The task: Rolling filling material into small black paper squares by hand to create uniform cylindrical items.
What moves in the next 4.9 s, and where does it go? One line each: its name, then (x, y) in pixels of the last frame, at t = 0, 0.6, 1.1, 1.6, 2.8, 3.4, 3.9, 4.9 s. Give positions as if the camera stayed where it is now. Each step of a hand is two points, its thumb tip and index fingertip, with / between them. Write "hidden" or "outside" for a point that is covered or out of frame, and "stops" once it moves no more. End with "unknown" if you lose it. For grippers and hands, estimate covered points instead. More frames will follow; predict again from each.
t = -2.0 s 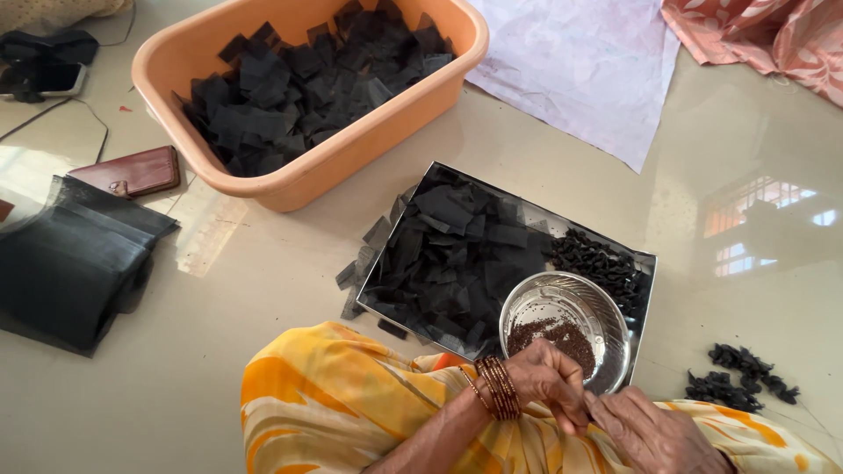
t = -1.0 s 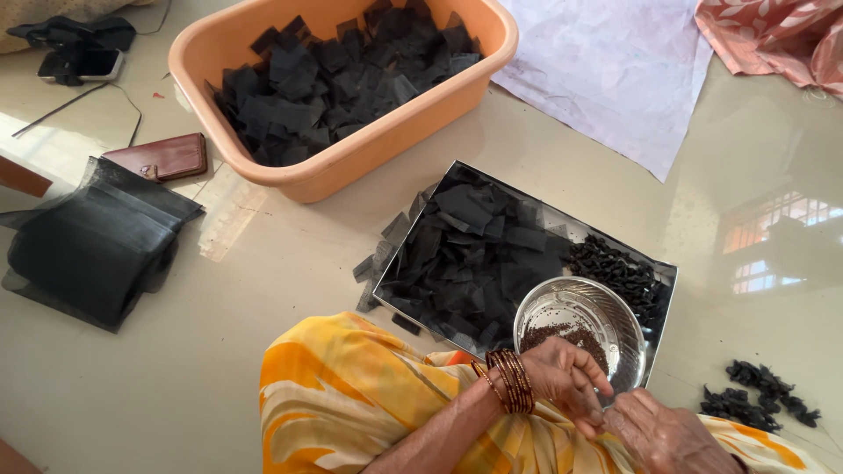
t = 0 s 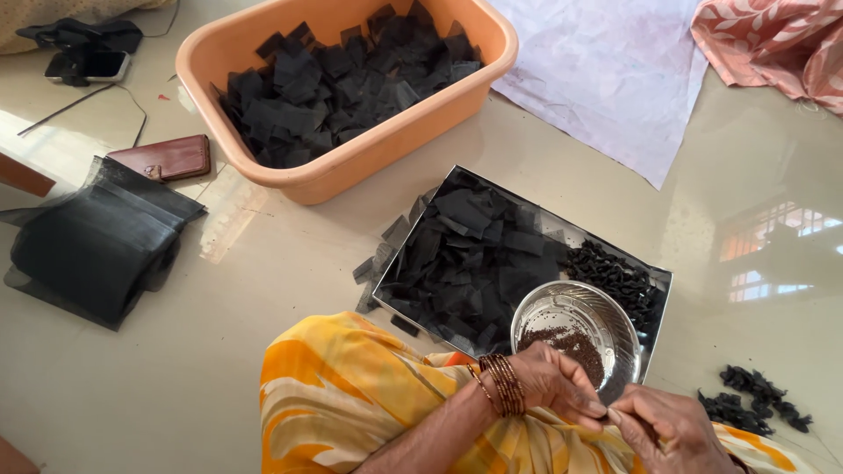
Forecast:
small black rolled wrapper: (606, 413) (600, 407) (605, 406) (608, 409) (597, 400) (591, 396) hidden hidden
left hand: (594, 400)/(597, 401) (594, 404)/(588, 397) (594, 404)/(596, 398) (595, 407)/(598, 400) (589, 410)/(587, 394) (590, 404)/(587, 396) (541, 355)/(553, 339) (495, 246)/(477, 234)
right hand: (611, 418)/(616, 414) (617, 406)/(610, 416) (615, 416)/(620, 415) (613, 415)/(621, 412) (599, 404)/(601, 415) (598, 400)/(599, 415) (605, 323)/(603, 333) (617, 287)/(614, 296)

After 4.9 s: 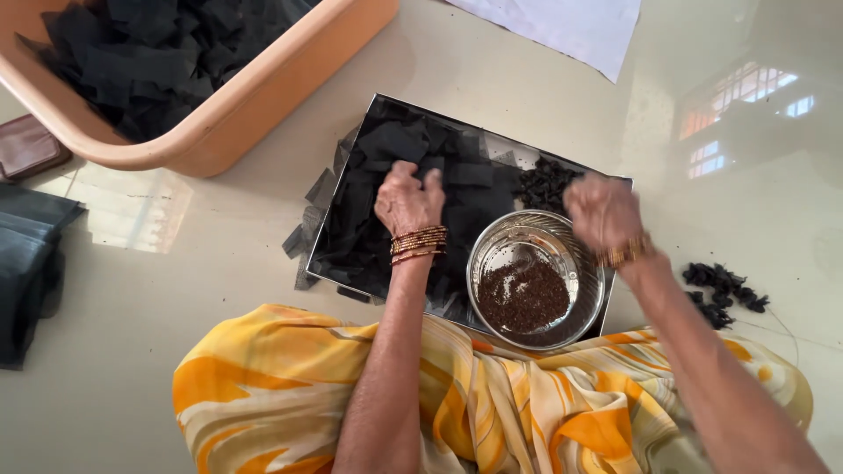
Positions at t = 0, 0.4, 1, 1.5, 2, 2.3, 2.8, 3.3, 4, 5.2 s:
thin black square: hidden hidden (404, 187) (458, 203) (455, 211) (472, 233) (469, 253) hidden hidden hidden
left hand: (437, 182)/(414, 171) (410, 192)/(403, 188) (410, 208)/(384, 169) (452, 232)/(434, 190) (447, 226)/(433, 210) (464, 234)/(464, 226) (469, 235)/(473, 244) (433, 182)/(415, 169) (411, 173)/(403, 179) (436, 252)/(437, 237)
right hand: (569, 201)/(567, 211) (511, 317)/(518, 289) (528, 283)/(517, 286) (519, 287)/(516, 271) (516, 282)/(513, 275) (520, 283)/(517, 277) (523, 281)/(519, 277) (523, 287)/(519, 281) stops

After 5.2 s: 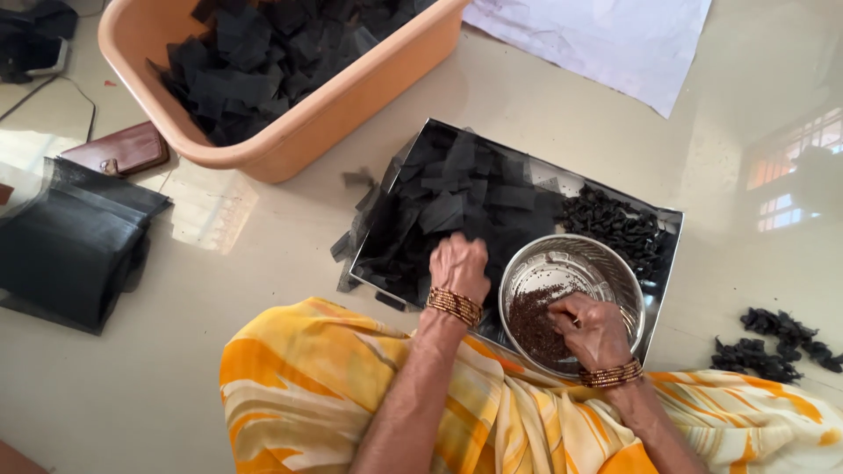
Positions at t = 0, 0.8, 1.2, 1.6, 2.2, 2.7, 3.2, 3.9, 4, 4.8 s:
thin black square wrapper: hidden (490, 251) (489, 264) (513, 273) (547, 278) (548, 283) (552, 282) (547, 296) (554, 298) hidden
left hand: (471, 271)/(474, 255) (480, 249)/(463, 222) (483, 251)/(478, 252) (499, 263)/(498, 260) (530, 278)/(530, 264) (530, 279)/(531, 263) (541, 290)/(538, 265) (526, 293)/(528, 279) (542, 306)/(540, 288) (518, 312)/(537, 304)
right hand: (554, 316)/(551, 306) (555, 321)/(555, 313) (551, 316)/(549, 310) (560, 317)/(552, 312) (580, 295)/(567, 306) (557, 304)/(550, 295) (551, 339)/(548, 331) (569, 305)/(566, 309) (577, 299)/(572, 301) (521, 327)/(532, 326)

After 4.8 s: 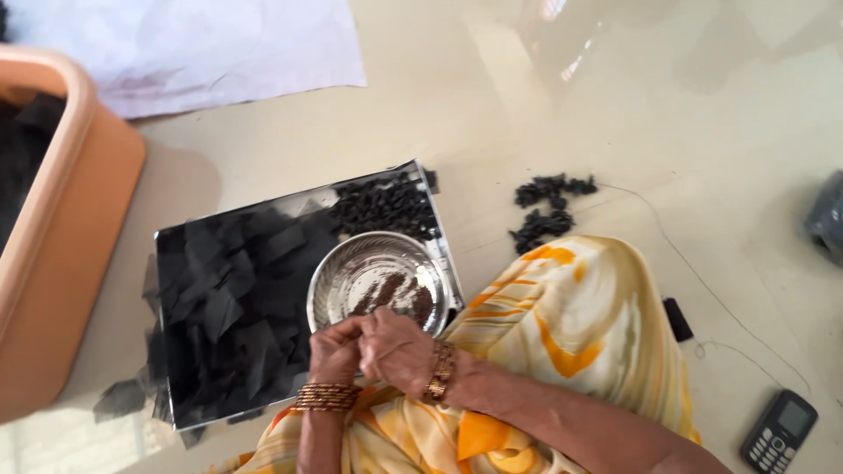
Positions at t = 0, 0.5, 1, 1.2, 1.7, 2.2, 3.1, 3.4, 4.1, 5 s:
thin black square wrapper: hidden hidden hidden hidden (387, 332) (390, 332) (378, 330) (371, 329) (369, 330) (364, 330)
left hand: (368, 341)/(377, 324) (369, 344)/(375, 327) (372, 346)/(375, 334) (381, 343)/(381, 323) (380, 341)/(377, 320) (381, 342)/(378, 321) (374, 344)/(368, 320) (365, 344)/(346, 312) (354, 334)/(355, 320) (346, 328)/(351, 321)
right hand: (371, 357)/(378, 351) (377, 365)/(380, 362) (378, 338)/(383, 333) (387, 333)/(379, 329) (458, 254)/(450, 244) (457, 214)/(443, 201) (381, 315)/(386, 319) (384, 318)/(385, 319) (375, 314)/(375, 312) (372, 311)/(370, 309)

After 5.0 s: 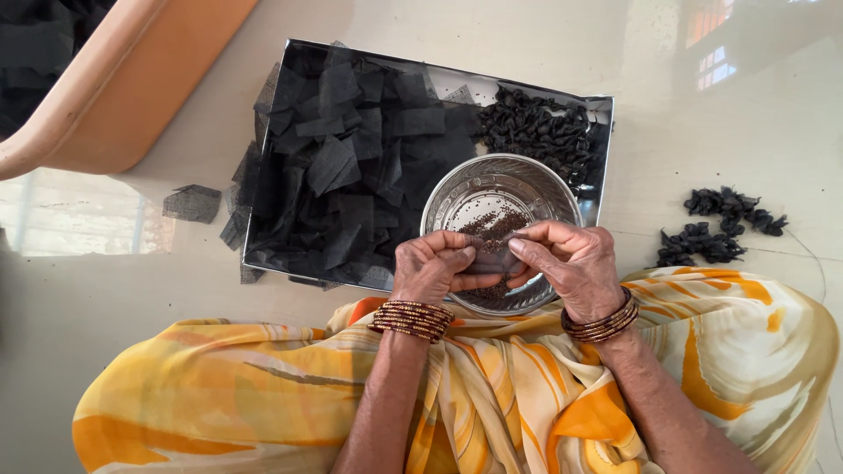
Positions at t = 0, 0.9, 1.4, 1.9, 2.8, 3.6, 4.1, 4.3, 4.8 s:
left hand: (470, 247)/(480, 243) (468, 240)/(468, 238) (465, 244)/(470, 237) (469, 245)/(473, 239) (473, 244)/(472, 241) (476, 244)/(471, 240) (468, 237)/(470, 236) (472, 238)/(474, 237) (471, 235)/(475, 227)
right hand: (518, 245)/(512, 242) (498, 292)/(498, 290) (496, 241)/(498, 238) (523, 231)/(514, 225) (511, 244)/(500, 243) (507, 244)/(498, 238) (510, 241)/(497, 237) (504, 244)/(500, 240) (519, 238)/(504, 228)

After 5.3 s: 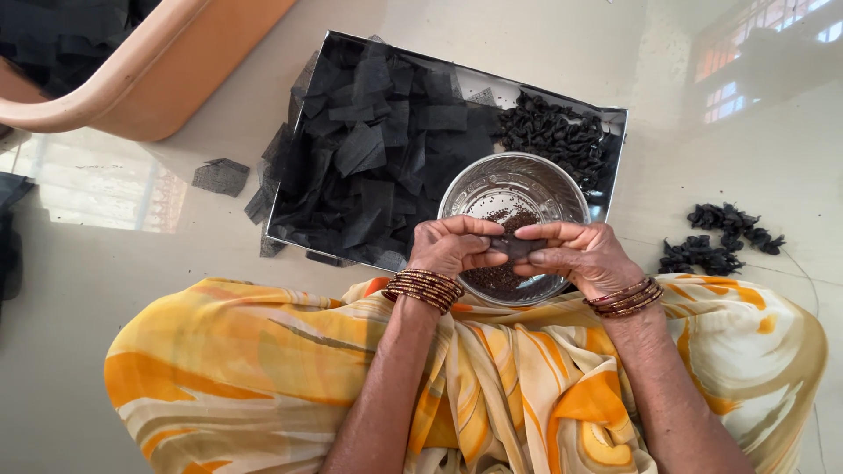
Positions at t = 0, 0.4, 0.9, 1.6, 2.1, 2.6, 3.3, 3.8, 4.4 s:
thin black square wrapper: (516, 245) (520, 235) (507, 249) (509, 242) (507, 241) (509, 245) (519, 251) (514, 263) (523, 263)
left hand: (484, 239)/(496, 228) (499, 246)/(503, 224) (499, 249)/(498, 243) (504, 242)/(500, 239) (501, 240)/(496, 225) (499, 236)/(498, 227) (508, 244)/(511, 242) (507, 246)/(506, 246) (513, 263)/(508, 261)
right hand: (539, 258)/(524, 234) (534, 248)/(524, 228) (518, 255)/(512, 246) (516, 248)/(511, 240) (515, 254)/(512, 240) (517, 250)/(514, 240) (523, 252)/(519, 242) (526, 284)/(509, 258) (531, 287)/(522, 247)

